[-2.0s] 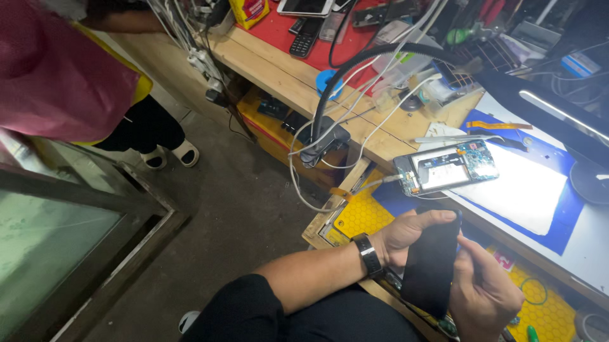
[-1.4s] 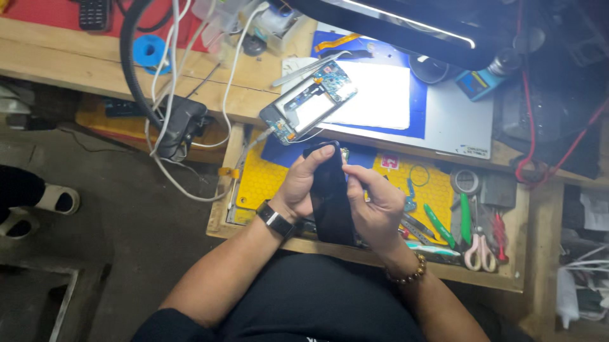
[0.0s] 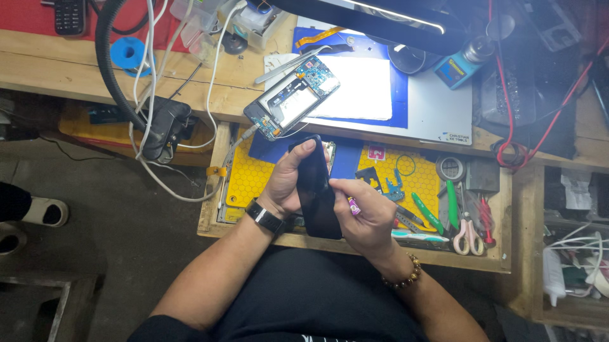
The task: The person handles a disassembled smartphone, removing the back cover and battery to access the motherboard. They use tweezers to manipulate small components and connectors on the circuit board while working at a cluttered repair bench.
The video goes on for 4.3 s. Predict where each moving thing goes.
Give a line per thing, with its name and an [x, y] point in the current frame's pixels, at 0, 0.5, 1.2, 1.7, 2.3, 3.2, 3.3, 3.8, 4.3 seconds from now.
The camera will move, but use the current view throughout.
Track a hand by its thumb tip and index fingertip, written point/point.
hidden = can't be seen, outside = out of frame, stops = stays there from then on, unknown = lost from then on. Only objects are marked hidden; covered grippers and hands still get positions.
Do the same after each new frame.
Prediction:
blue smartphone: [318, 189] [317, 188] [331, 176] [345, 164] [337, 166] [325, 160] [325, 162] [316, 164] [321, 164]
left hand: [310, 142]/[321, 153] [308, 141]/[318, 147] [323, 132]/[332, 139] [347, 118]/[353, 119] [301, 124]/[317, 123] [262, 119]/[322, 114] [262, 120]/[322, 116] [261, 114]/[325, 116] [277, 114]/[327, 120]
right hand: [336, 189]/[332, 180] [334, 191]/[332, 179] [350, 176]/[348, 166] [370, 176]/[370, 158] [330, 211]/[359, 151] [314, 200]/[350, 145] [312, 201]/[349, 145] [344, 172]/[342, 153] [348, 172]/[345, 156]

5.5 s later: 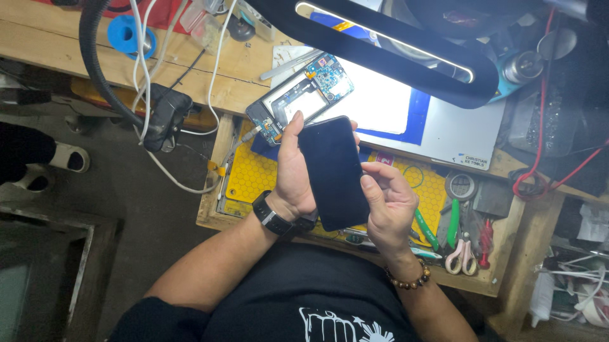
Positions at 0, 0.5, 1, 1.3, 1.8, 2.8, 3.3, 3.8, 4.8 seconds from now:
left hand: [297, 112]/[350, 124] [297, 109]/[352, 119] [288, 103]/[358, 120] [277, 109]/[356, 132] [282, 112]/[355, 137] [286, 110]/[354, 136] [293, 109]/[356, 130] [290, 114]/[350, 126] [324, 178]/[322, 139]
right hand: [365, 179]/[363, 165] [371, 172]/[367, 160] [371, 170]/[368, 158] [366, 180]/[368, 165] [363, 183]/[364, 168] [363, 183]/[365, 168] [366, 180]/[365, 166] [363, 182]/[361, 168] [369, 223]/[325, 197]

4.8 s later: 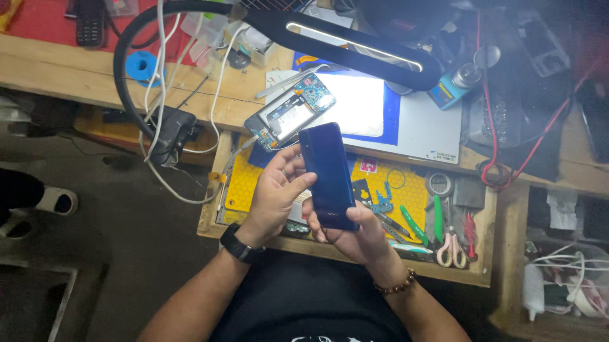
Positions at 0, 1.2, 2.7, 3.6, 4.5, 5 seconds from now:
blue smartphone: [329, 177] [301, 214] [271, 205] [262, 218] [262, 218] [257, 200]
left hand: [311, 176]/[308, 146] [292, 234]/[278, 182] [234, 196]/[275, 184] [235, 217]/[285, 189] [229, 204]/[278, 185] [227, 183]/[278, 173]
right hand: [353, 209]/[314, 195] [323, 227]/[306, 226] [356, 216]/[343, 205] [356, 214]/[343, 204] [356, 217]/[343, 206] [353, 219]/[340, 208]

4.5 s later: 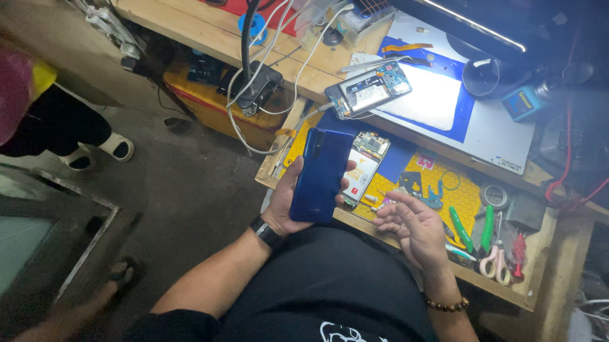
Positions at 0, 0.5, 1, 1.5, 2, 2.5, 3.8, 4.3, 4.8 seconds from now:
blue smartphone: [321, 176] [317, 162] [320, 154] [320, 157] [324, 161] [326, 165] [327, 164] [389, 175] [388, 176]
left hand: [297, 153]/[341, 151] [297, 137]/[341, 143] [296, 126]/[342, 137] [294, 129]/[340, 137] [302, 135]/[348, 149] [302, 137]/[347, 152] [314, 144]/[349, 150] [405, 185]/[388, 139] [368, 179]/[380, 160]
right hand: [402, 205]/[389, 196] [398, 207]/[385, 197] [401, 209]/[388, 199] [405, 208]/[390, 198] [404, 206]/[389, 197] [405, 210]/[390, 200] [402, 212]/[387, 203] [377, 211]/[379, 192] [401, 199]/[381, 186]

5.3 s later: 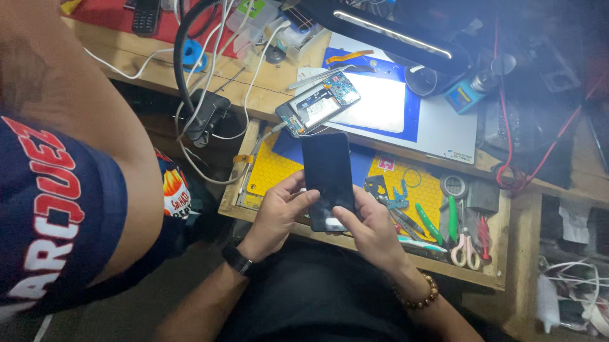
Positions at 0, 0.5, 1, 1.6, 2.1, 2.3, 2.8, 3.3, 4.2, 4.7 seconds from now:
blue smartphone: [328, 181] [315, 195] [318, 202] [320, 203] [311, 196] [312, 189] [327, 186] [331, 176] [345, 178] [399, 129]
left hand: [314, 193]/[322, 173] [307, 188]/[316, 167] [309, 194]/[325, 175] [312, 195]/[326, 176] [309, 194]/[314, 171] [310, 185]/[313, 163] [316, 188]/[323, 160] [321, 196]/[319, 157] [326, 212]/[334, 204] [305, 190]/[306, 180]
right hand: [335, 211]/[329, 188] [315, 228]/[344, 171] [320, 226]/[345, 168] [324, 248]/[352, 181] [376, 236]/[386, 194] [374, 237]/[390, 206] [358, 219]/[366, 190] [347, 200]/[349, 165] [342, 205]/[335, 166] [396, 158]/[416, 114]

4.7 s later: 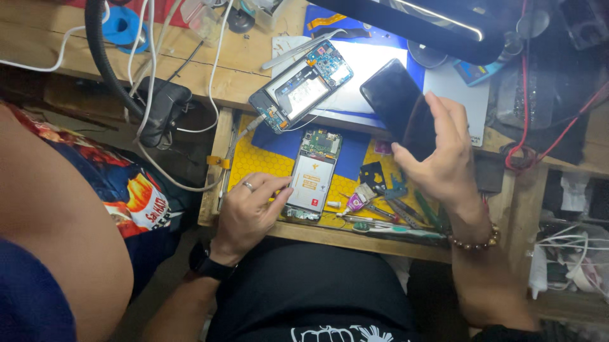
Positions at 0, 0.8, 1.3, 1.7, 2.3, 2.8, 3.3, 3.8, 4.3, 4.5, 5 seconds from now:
blue smartphone: [402, 110] [408, 110] [418, 99] stops
disassembled phone with exposed circuit board: [301, 86] [301, 86] [306, 95] [313, 108] [319, 116] [320, 113] [321, 116] [321, 117] [320, 120] stops
left hand: [289, 192]/[289, 181] [299, 195]/[300, 182] [260, 116]/[244, 92] [288, 136]/[286, 125] [303, 150]/[299, 140] [306, 153]/[299, 140] [310, 154]/[303, 142] [314, 155]/[305, 141] stops
right hand: [397, 148]/[425, 94] [401, 140]/[433, 98] [345, 181]/[347, 157] [327, 142]/[316, 133] [318, 155]/[313, 144] [317, 156]/[312, 143] [318, 158]/[312, 144] [326, 159]/[326, 152] [350, 134]/[334, 96] stops

